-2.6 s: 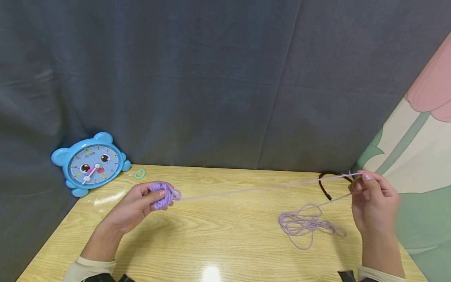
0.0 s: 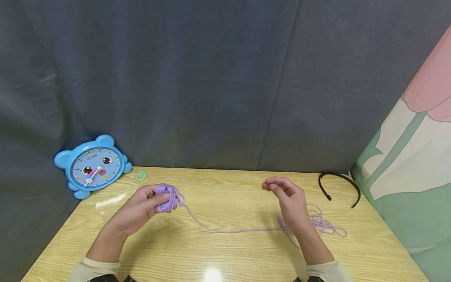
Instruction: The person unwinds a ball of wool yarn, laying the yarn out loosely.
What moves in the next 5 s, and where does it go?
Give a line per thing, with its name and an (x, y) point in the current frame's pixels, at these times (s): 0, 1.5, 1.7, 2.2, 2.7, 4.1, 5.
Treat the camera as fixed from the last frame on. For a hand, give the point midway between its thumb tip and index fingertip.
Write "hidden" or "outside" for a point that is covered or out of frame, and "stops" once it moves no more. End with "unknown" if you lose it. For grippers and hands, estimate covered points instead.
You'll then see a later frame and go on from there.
right hand: (273, 183) (204, 212) (213, 207) (233, 199) (249, 199) (301, 184) (337, 176)

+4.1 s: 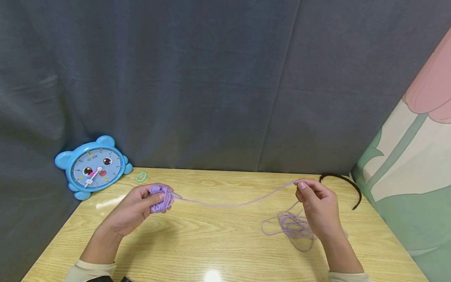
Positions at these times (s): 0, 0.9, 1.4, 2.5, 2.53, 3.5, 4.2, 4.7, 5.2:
right hand: (302, 185) (338, 178) (363, 177) (405, 180) (406, 180) (341, 175) (245, 192) (205, 206) (202, 220)

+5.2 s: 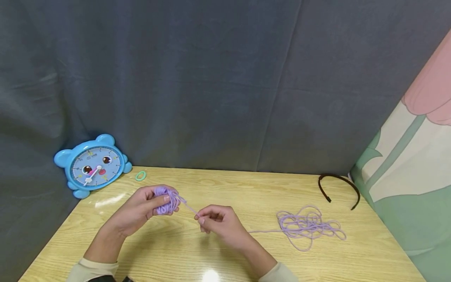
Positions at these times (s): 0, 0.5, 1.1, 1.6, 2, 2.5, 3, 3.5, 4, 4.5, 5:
ball of purple yarn: (168, 201) (167, 201) (167, 200) (165, 201) (164, 200) (161, 199) (161, 199) (160, 199) stops
right hand: (202, 219) (229, 204) (254, 201) (270, 192) (281, 187) (294, 183) (305, 183) (320, 184) (343, 181) (361, 179) (382, 179)

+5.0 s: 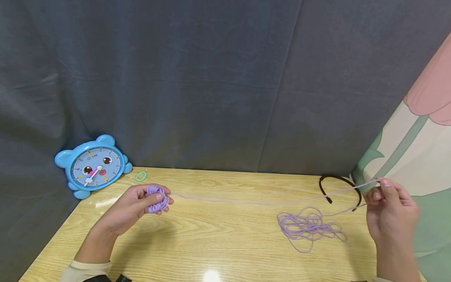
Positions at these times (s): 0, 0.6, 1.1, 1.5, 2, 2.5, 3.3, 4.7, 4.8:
ball of purple yarn: (157, 199) (158, 200) (161, 202) (163, 203) (164, 202) (164, 202) (165, 201) stops
right hand: (385, 181) (380, 184) (333, 183) (281, 189) (234, 201) (200, 217) (200, 225) (243, 200) (245, 199)

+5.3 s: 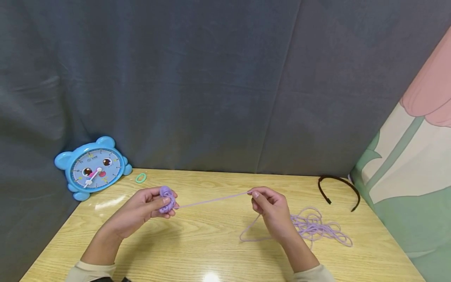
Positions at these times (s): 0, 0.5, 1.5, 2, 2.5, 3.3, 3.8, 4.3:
left hand: (178, 199) (178, 199) (176, 199) (176, 199) (175, 199) (170, 198) (167, 201) (172, 196)
right hand: (256, 194) (266, 189) (286, 181) (298, 178) (303, 177) (321, 176) (335, 175) (348, 175)

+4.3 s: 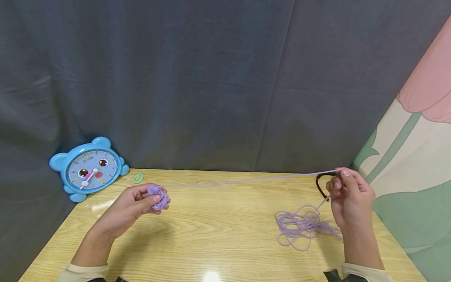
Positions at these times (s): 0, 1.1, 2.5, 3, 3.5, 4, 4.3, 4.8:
right hand: (345, 172) (383, 177) (319, 173) (258, 185) (219, 199) (194, 216) (196, 221) (213, 215)

